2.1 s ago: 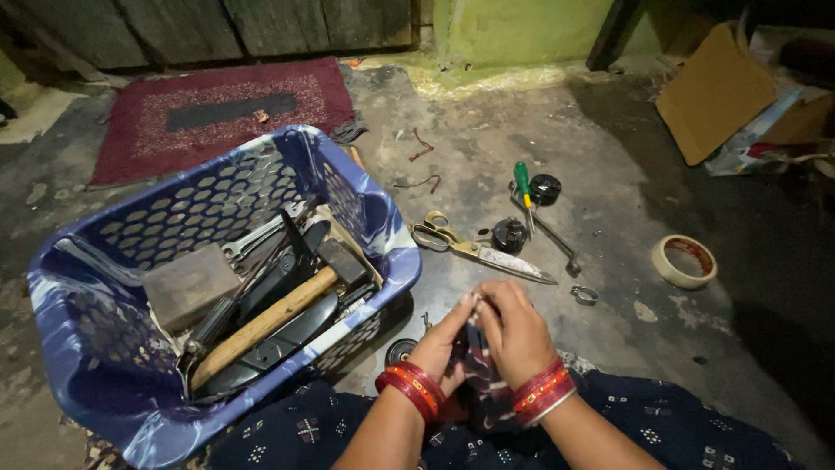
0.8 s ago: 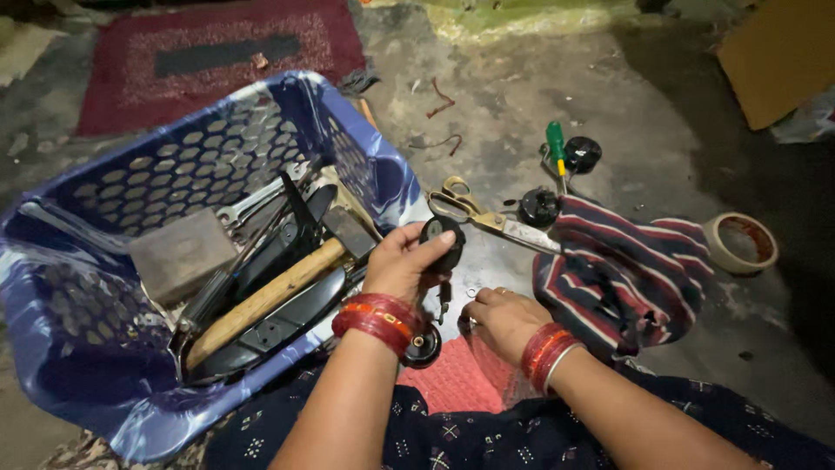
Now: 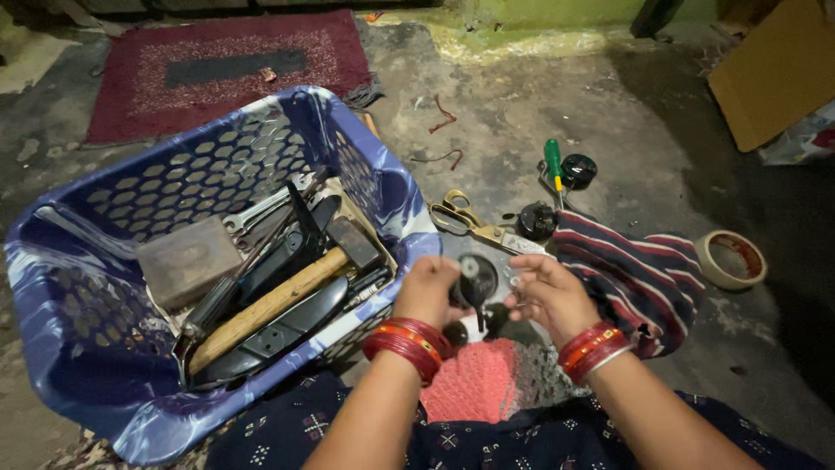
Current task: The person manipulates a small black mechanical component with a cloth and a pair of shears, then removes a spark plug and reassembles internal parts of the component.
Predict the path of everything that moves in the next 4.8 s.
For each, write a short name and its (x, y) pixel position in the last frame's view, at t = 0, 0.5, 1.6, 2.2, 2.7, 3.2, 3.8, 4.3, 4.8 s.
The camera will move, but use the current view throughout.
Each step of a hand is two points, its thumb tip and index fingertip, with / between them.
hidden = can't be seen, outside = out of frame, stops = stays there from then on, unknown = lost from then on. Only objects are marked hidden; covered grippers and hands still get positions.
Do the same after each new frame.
black round bell base with lever: (475, 279) (433, 243) (498, 312) (493, 314) (494, 305) (487, 301) (491, 297) (485, 293) (491, 290)
small metal bell striker: (515, 282) hidden (498, 305) (490, 305) (506, 302) (500, 299) (500, 293) (486, 292) (495, 282)
left hand: (455, 264)/(456, 267) (411, 233)/(411, 230) (484, 292)/(485, 293) (483, 289)/(479, 295) (490, 292)/(477, 298) (487, 294)/(472, 292) (479, 283)/(475, 290) (472, 283)/(468, 284) (480, 281)/(474, 284)
right hand: (521, 283)/(512, 263) (472, 329)/(451, 316) (510, 318)/(505, 301) (504, 317)/(498, 304) (532, 293)/(523, 274) (507, 304)/(505, 292) (511, 294)/(510, 289) (500, 296)/(507, 292) (504, 281)/(501, 272)

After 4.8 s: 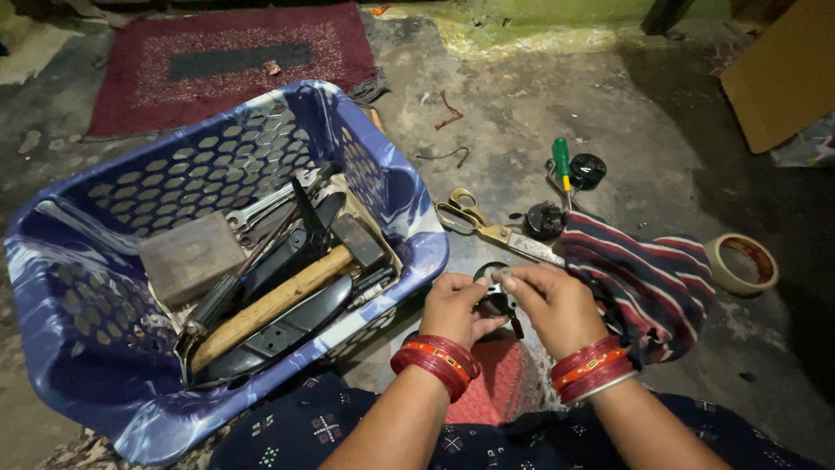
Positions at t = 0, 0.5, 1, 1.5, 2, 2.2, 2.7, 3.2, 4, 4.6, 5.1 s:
black round bell base with lever: (493, 290) (493, 289) (501, 294) (497, 297) (496, 298) (493, 297) (478, 297) (474, 299) (479, 292) (479, 289) (475, 282)
small metal bell striker: (498, 282) (502, 280) (509, 291) (501, 295) (513, 288) (514, 288) (521, 319) (518, 286) (492, 292) (486, 289) (481, 287)
left hand: (483, 280)/(476, 283) (481, 279)/(476, 284) (489, 278)/(485, 286) (486, 279)/(482, 288) (494, 261)/(500, 265) (483, 257)/(497, 281) (459, 260)/(483, 281) (457, 264)/(478, 285) (458, 261)/(481, 272) (458, 258)/(479, 268) (448, 252)/(475, 264)
right hand: (508, 281)/(504, 272) (513, 291)/(509, 273) (512, 307)/(513, 284) (504, 307)/(510, 287) (507, 302)/(511, 288) (506, 305)/(514, 290) (523, 324)/(534, 305) (533, 291)/(520, 276) (503, 298)/(502, 288) (510, 290)/(503, 285) (523, 289)/(513, 281)

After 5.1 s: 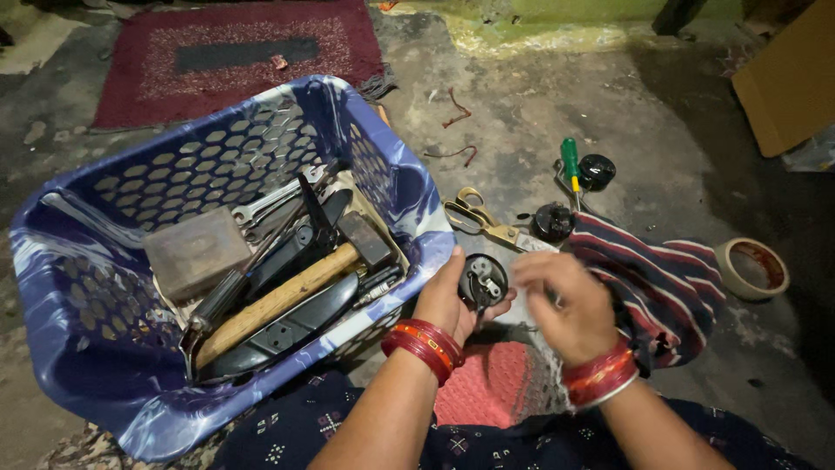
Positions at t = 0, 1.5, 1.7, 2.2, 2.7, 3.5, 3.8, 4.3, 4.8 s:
black round bell base with lever: (483, 281) (493, 285) stops
small metal bell striker: (489, 286) (506, 289) (506, 290) (503, 288) (499, 286) (498, 283) (500, 286) (501, 281) (521, 265)
left hand: (456, 249)/(483, 262) (478, 260)/(496, 259) (477, 259)/(498, 258) (480, 263)/(500, 264) (472, 256)/(496, 257) (471, 252)/(498, 259) (486, 259)/(501, 263) (480, 258)/(501, 262) (473, 261)/(492, 262)
right hand: (533, 289)/(524, 281) (518, 287)/(512, 286) (517, 286)/(518, 281) (518, 288)/(514, 274) (504, 298)/(515, 274) (524, 283)/(523, 254) (514, 289)/(512, 266) (492, 302)/(508, 262) (531, 261)/(525, 258)

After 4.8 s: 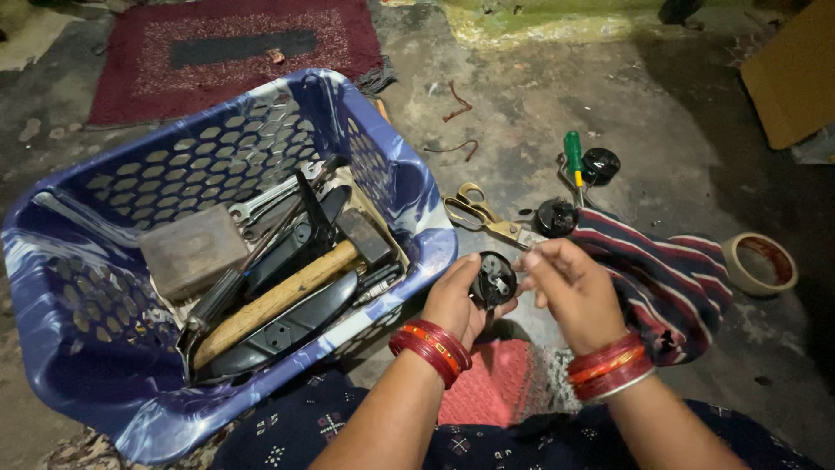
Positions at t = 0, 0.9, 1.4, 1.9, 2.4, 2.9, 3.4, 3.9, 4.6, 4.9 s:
black round bell base with lever: (493, 279) (495, 278) (493, 279) (493, 282) (497, 282) (502, 288) (485, 281) (464, 255) (477, 274) (486, 281)
small metal bell striker: (521, 262) (512, 275) (497, 282) (496, 284) (501, 284) (505, 283) (489, 282) (470, 257) (480, 274) (491, 282)
left hand: (472, 258)/(492, 260) (474, 254)/(494, 255) (475, 254)/(495, 256) (481, 258)/(497, 255) (486, 259)/(503, 255) (496, 265)/(511, 265) (479, 265)/(492, 261) (457, 242)/(469, 232) (471, 262)/(487, 252) (483, 267)/(494, 263)
right hand: (531, 258)/(524, 256) (519, 279)/(517, 264) (512, 288)/(512, 275) (507, 290)/(513, 277) (509, 295)/(513, 284) (507, 300)/(517, 291) (528, 275)/(524, 260) (500, 309)/(480, 289) (530, 267)/(524, 259) (507, 276)/(507, 269)

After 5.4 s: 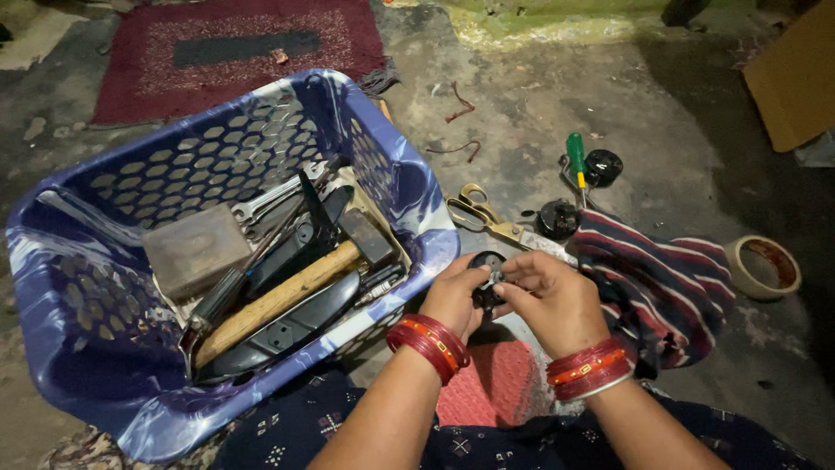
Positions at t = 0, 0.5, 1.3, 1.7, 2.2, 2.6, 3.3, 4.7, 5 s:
black round bell base with lever: (487, 279) (487, 281) (488, 271) (448, 239) (469, 256) (488, 273) (485, 272) (475, 264) (475, 262)
small metal bell striker: (492, 278) (489, 282) (488, 272) (449, 239) (469, 259) (488, 273) (486, 273) (475, 265) (474, 264)
small metal washer: hidden hidden hidden hidden hidden (502, 323) (502, 323) hidden (514, 278)
left hand: (484, 267)/(493, 259) (483, 263)/(497, 262) (473, 253)/(491, 250) (427, 218)/(444, 214) (446, 228)/(471, 235) (474, 247)/(492, 252) (475, 253)/(489, 255) (455, 231)/(476, 241) (456, 230)/(479, 240)
right hand: (502, 288)/(501, 271) (502, 291)/(500, 274) (509, 280)/(512, 263) (455, 356)/(455, 336) (487, 322)/(490, 302) (453, 377)/(451, 367) (438, 379)/(439, 364) (504, 320)/(506, 316) (524, 285)/(530, 278)

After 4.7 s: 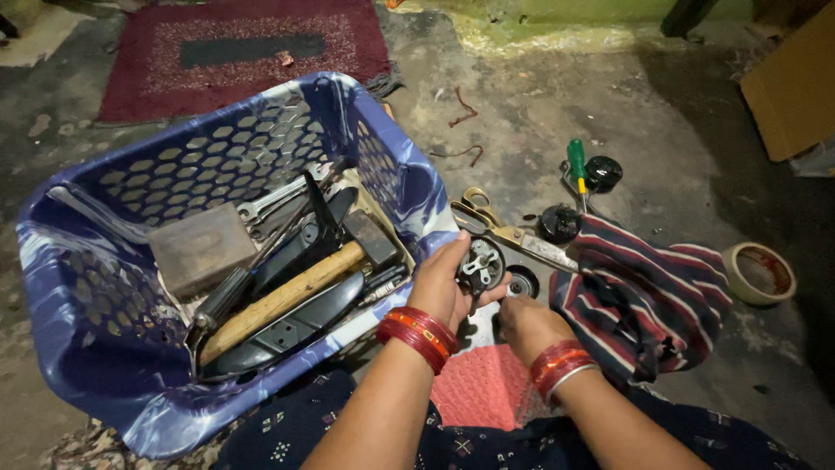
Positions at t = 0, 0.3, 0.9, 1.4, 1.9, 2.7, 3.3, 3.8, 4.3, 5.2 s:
black round bell base with lever: (480, 265) (480, 263) (488, 264) (487, 262) (489, 262) (490, 261) (485, 272) (482, 286) (497, 276) (505, 284)
black dome cap: (519, 283) (519, 283) (519, 283) (521, 285) (522, 283) (520, 281) (535, 255) (496, 280) (512, 271) (524, 282)
left hand: (461, 232)/(482, 242) (462, 231)/(484, 242) (469, 231)/(492, 244) (469, 228)/(493, 243) (470, 230)/(490, 245) (471, 227)/(493, 242) (463, 236)/(491, 248) (471, 248)/(493, 257) (486, 264)/(503, 246) (491, 265)/(503, 274)
right hand: (507, 322)/(509, 318) (527, 287)/(533, 280) (524, 287)/(519, 272) (528, 290)/(528, 281) (523, 290)/(523, 281) (526, 284)/(522, 274) (527, 282)/(541, 225) (501, 315)/(493, 249) (513, 306)/(510, 237) (526, 323)/(522, 251)

